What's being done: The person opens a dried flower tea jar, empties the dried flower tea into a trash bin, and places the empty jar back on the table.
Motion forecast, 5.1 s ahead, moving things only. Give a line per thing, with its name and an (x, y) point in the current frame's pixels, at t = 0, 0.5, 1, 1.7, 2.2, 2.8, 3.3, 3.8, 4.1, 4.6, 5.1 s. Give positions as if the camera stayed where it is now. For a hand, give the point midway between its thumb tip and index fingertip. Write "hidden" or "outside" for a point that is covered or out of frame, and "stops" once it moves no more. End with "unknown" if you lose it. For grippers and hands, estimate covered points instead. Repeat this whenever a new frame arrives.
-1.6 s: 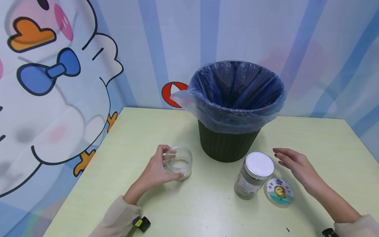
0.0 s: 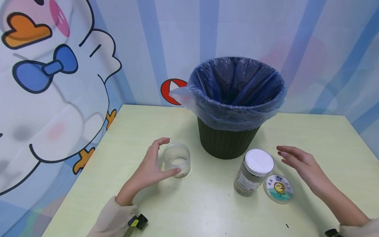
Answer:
left hand: (175, 151) (184, 154) (203, 162) (223, 167) (233, 166) (243, 167) (246, 169) (248, 170) stops
right hand: (273, 147) (275, 148) (274, 149) (268, 146) (264, 143) (257, 144) (251, 152) (246, 157) (246, 159) stops

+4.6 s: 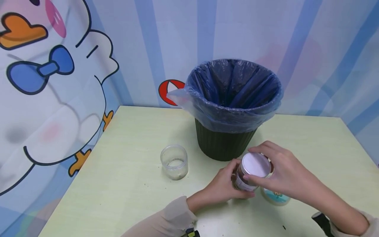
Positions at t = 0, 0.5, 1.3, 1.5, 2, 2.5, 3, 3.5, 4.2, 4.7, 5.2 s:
clear labeled flower tea jar: (249, 178) (247, 176) (243, 171) (242, 171) (236, 167) (232, 164) (232, 164) (232, 164) (235, 168) (234, 166) (232, 163)
white-topped jar lid: (256, 165) (256, 165) (260, 162) (260, 162) (256, 159) (253, 155) (254, 157) (255, 157) (256, 162) (255, 159) (253, 155)
left hand: (245, 173) (243, 174) (239, 171) (236, 170) (230, 168) (226, 164) (225, 165) (225, 165) (227, 168) (226, 167) (226, 165)
right hand: (241, 162) (242, 163) (245, 159) (245, 159) (242, 156) (240, 154) (239, 156) (241, 157) (243, 163) (240, 149) (240, 150)

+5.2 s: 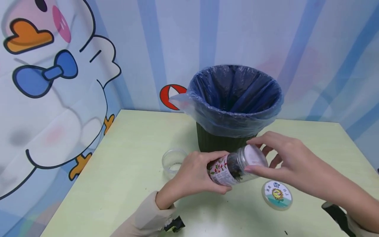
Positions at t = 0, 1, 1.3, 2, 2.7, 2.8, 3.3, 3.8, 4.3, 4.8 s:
right hand: (242, 154) (243, 146) (241, 156) (239, 152) (240, 150) (239, 152) (240, 158) (240, 152) (240, 158) (240, 148)

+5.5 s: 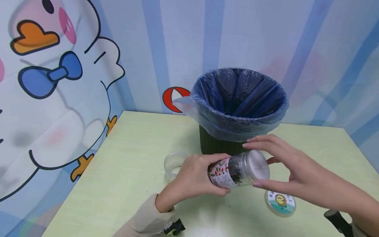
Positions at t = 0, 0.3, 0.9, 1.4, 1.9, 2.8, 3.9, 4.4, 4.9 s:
right hand: (243, 159) (246, 156) (244, 163) (243, 156) (243, 158) (243, 166) (243, 164) (244, 166) (247, 166)

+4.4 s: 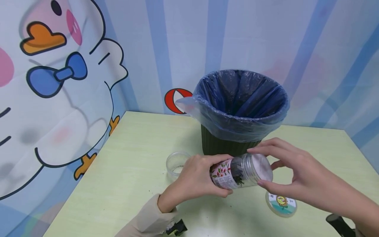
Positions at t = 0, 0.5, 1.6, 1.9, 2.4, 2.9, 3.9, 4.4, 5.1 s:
clear labeled flower tea jar: (237, 172) (236, 172) (234, 168) (233, 167) (230, 165) (226, 162) (223, 158) (222, 156) (221, 154)
white-topped jar lid: (262, 169) (264, 167) (278, 162) (279, 163) (275, 164) (266, 171) (257, 185) (251, 192) (247, 198)
left hand: (229, 172) (229, 171) (226, 169) (226, 169) (223, 167) (221, 165) (219, 162) (218, 162) (216, 160)
right hand: (246, 165) (249, 165) (260, 156) (261, 157) (258, 158) (250, 166) (242, 179) (238, 186) (235, 193)

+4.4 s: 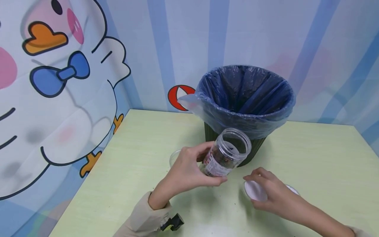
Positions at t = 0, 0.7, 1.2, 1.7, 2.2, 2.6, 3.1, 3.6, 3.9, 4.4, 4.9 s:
clear labeled flower tea jar: (226, 155) (224, 152) (222, 152) (221, 151) (218, 149) (216, 148) (212, 146) (210, 144) (208, 142) (204, 139) (203, 139)
white-topped jar lid: (255, 191) (251, 197) (250, 199) stops
left hand: (222, 160) (219, 158) (218, 158) (217, 157) (215, 155) (212, 153) (209, 152) (206, 150) (204, 148) (201, 145) (200, 145)
right hand: (242, 184) (239, 191) (237, 193) (237, 195) (236, 193) (245, 175) (261, 158) (268, 151) (273, 147) (279, 136) (284, 121)

